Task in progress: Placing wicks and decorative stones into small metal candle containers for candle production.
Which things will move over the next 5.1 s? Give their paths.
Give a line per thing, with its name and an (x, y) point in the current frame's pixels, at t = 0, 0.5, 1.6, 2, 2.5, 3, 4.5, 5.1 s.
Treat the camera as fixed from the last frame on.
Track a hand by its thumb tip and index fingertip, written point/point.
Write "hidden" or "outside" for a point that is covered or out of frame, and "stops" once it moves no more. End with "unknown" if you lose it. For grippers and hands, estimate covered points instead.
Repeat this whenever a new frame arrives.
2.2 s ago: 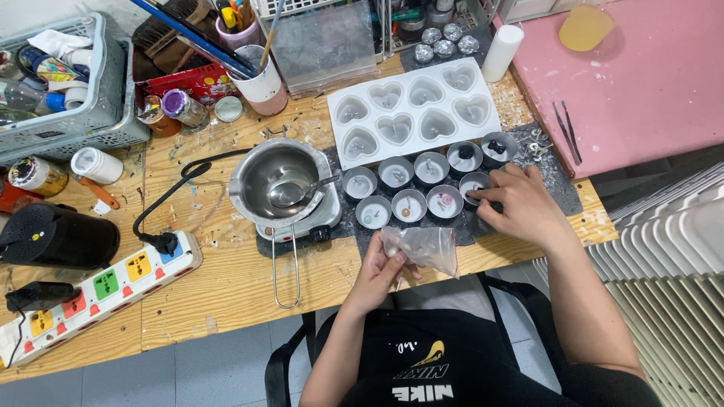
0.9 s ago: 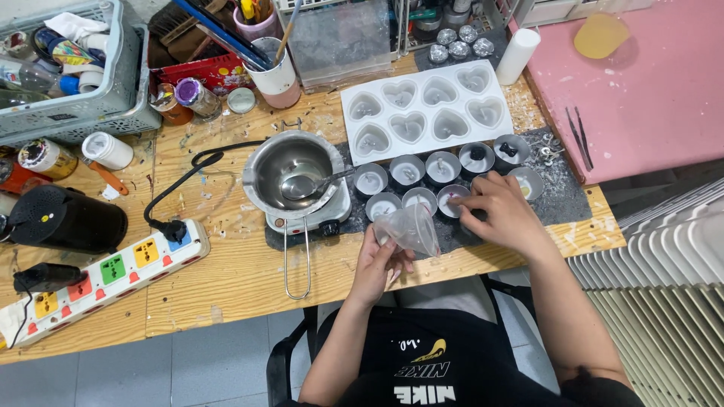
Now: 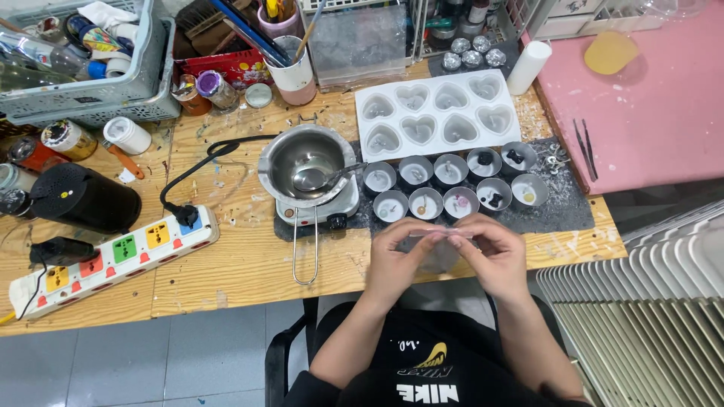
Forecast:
small clear zip bag of stones: (440, 248) (454, 251) (459, 246) (476, 238) (582, 104) (563, 96) (552, 96) (552, 96)
black metal tweezers: (586, 150) (586, 150) (586, 150) (586, 150) (586, 150) (586, 150) (586, 150) (614, 119)
left hand: (439, 237)/(440, 229) (454, 242)/(454, 229) (459, 235)/(457, 232) (473, 226)/(474, 224) (435, 218)/(436, 205) (450, 191)/(440, 171) (444, 163)/(434, 146) (445, 169)/(434, 151)
right hand: (455, 241)/(455, 236) (469, 248)/(471, 242) (480, 242)/(481, 240) (483, 244)/(487, 234) (596, 101)/(601, 96) (535, 110)/(539, 105) (575, 142)/(603, 132) (618, 105)/(624, 109)

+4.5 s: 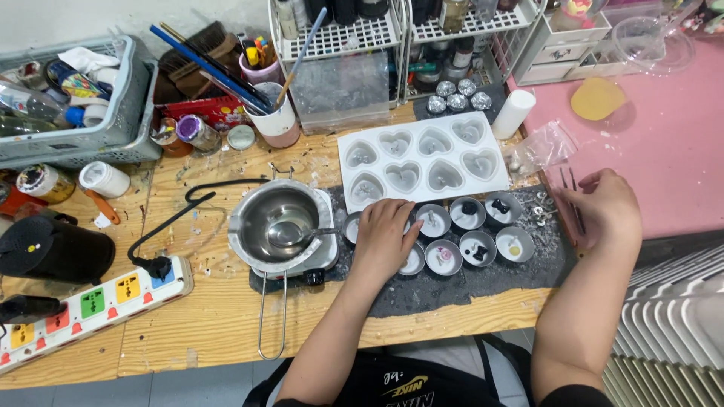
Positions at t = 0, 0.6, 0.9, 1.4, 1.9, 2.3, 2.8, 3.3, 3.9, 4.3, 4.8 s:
black metal tweezers: (574, 200) (597, 176) (559, 168) (470, 148) (480, 160) (444, 170) (414, 175) (420, 178) (481, 168) (462, 174) (458, 170)
left hand: (421, 224)/(411, 204) (422, 230)/(412, 209) (418, 225)/(400, 205) stops
right hand: (560, 194)/(589, 185) (602, 162)/(608, 166) (550, 159)/(559, 164) (495, 192)/(475, 142) (479, 168)/(483, 155) (445, 175)/(445, 165) (414, 181)/(416, 172) (419, 183)/(421, 177) (477, 170)/(479, 161) (462, 182)/(462, 172) (458, 176)/(458, 167)

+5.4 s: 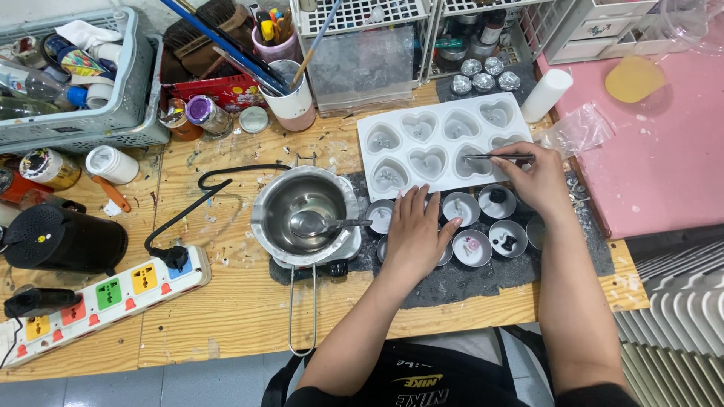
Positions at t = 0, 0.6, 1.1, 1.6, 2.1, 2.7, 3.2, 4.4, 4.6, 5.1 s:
black metal tweezers: (499, 157) (503, 160) (527, 145) (515, 128) (497, 121) (492, 120) (495, 116) (542, 108) (540, 116) (529, 110)
left hand: (459, 220)/(434, 194) (459, 220)/(434, 193) (459, 218)/(437, 193) (482, 208)/(456, 186) stops
right hand: (494, 163)/(496, 154) (499, 168)/(499, 157) (518, 153)/(524, 142) (509, 136)/(512, 126) (497, 129)/(495, 121) (491, 128)/(491, 119) (492, 122)/(494, 115) (531, 111)/(534, 105) (537, 118)/(544, 113) (523, 112)/(528, 110)

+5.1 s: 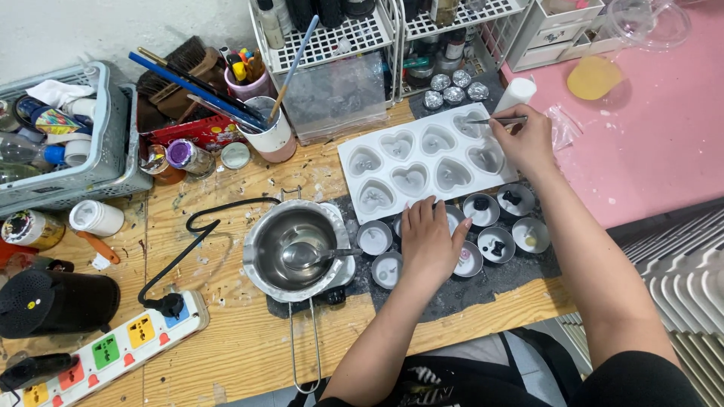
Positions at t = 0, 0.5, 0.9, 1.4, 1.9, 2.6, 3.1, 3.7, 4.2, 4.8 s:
black metal tweezers: (498, 121) (491, 120) (502, 127) (524, 151) (518, 159) (570, 217) (503, 232) (514, 227) (531, 226) (545, 225)
left hand: (469, 221)/(439, 203) (468, 221)/(438, 202) (468, 221)/(438, 202) (469, 223)/(439, 204) (468, 223)/(438, 205) (455, 230)/(456, 210) (461, 239)/(459, 215) (470, 241)/(462, 218) (471, 242)/(461, 217) (482, 242)/(467, 217)
right hand: (492, 123)/(496, 121) (481, 123)/(488, 119) (497, 129)/(501, 126) (525, 151)/(531, 146) (511, 163)/(516, 158) (551, 215)/(560, 206) (497, 238)/(502, 229) (506, 228)/(512, 225) (515, 225)/(520, 222) (541, 231)/(549, 219)

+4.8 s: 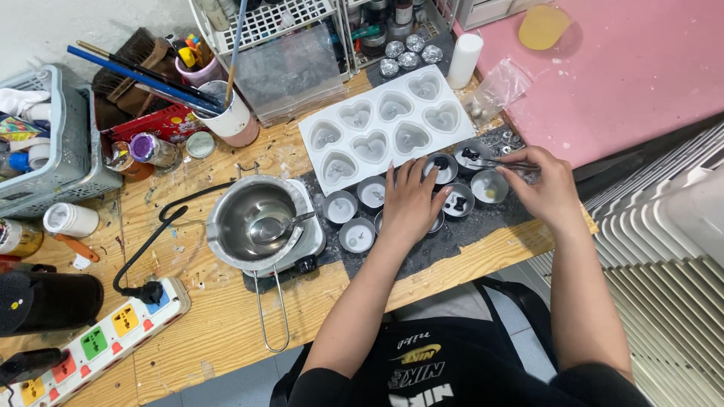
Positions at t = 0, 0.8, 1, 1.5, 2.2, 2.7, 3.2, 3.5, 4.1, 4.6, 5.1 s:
black metal tweezers: (506, 164) (512, 153) (525, 158) (496, 204) (501, 207) (541, 200) (527, 191) (525, 193) (521, 219) (454, 224) (456, 219)
left hand: (449, 190)/(434, 169) (451, 190)/(434, 168) (444, 189)/(437, 168) (434, 193)/(442, 177) (445, 207)/(451, 197) (452, 211)/(453, 200) (454, 208)/(449, 198) (449, 202)/(450, 193) (415, 205)/(411, 189) (418, 232)/(417, 212) (417, 231)/(418, 215)
right hand: (502, 170)/(508, 158) (503, 156)/(510, 151) (511, 161)/(519, 154) (486, 211)/(492, 200) (492, 209)/(499, 200) (518, 204)/(525, 194) (518, 194)/(527, 186) (519, 196)/(526, 189) (504, 220)/(513, 205) (454, 232)/(454, 218) (451, 224)/(456, 215)

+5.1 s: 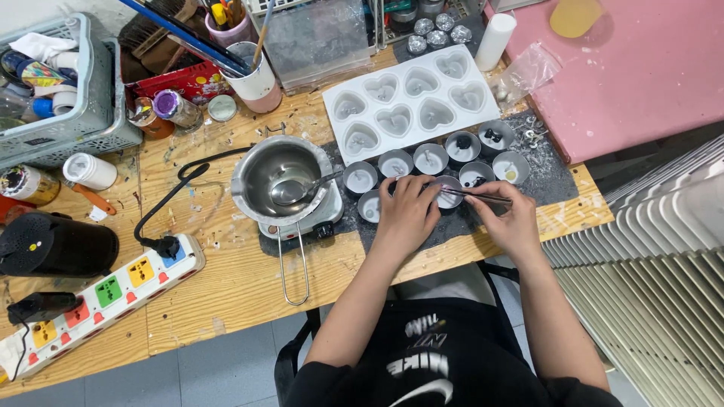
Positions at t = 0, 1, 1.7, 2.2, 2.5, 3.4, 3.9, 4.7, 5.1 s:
black metal tweezers: (475, 196) (476, 201) (472, 199) (470, 198) (474, 198) (445, 202) (439, 201) (456, 204) (438, 204)
left hand: (435, 205)/(437, 189) (433, 207)/(437, 190) (433, 206)/(437, 189) (430, 203)/(435, 185) (428, 202)/(433, 187) (405, 227)/(398, 209) (411, 224)/(398, 202) (414, 219)/(406, 201) (413, 222)/(404, 206)
right hand: (470, 200)/(475, 192) (475, 207)/(480, 196) (468, 204)/(475, 196) (467, 205)/(475, 195) (468, 203)/(475, 195) (444, 206)/(448, 194) (436, 205)/(442, 197) (452, 209)/(459, 195) (438, 209)/(443, 199)

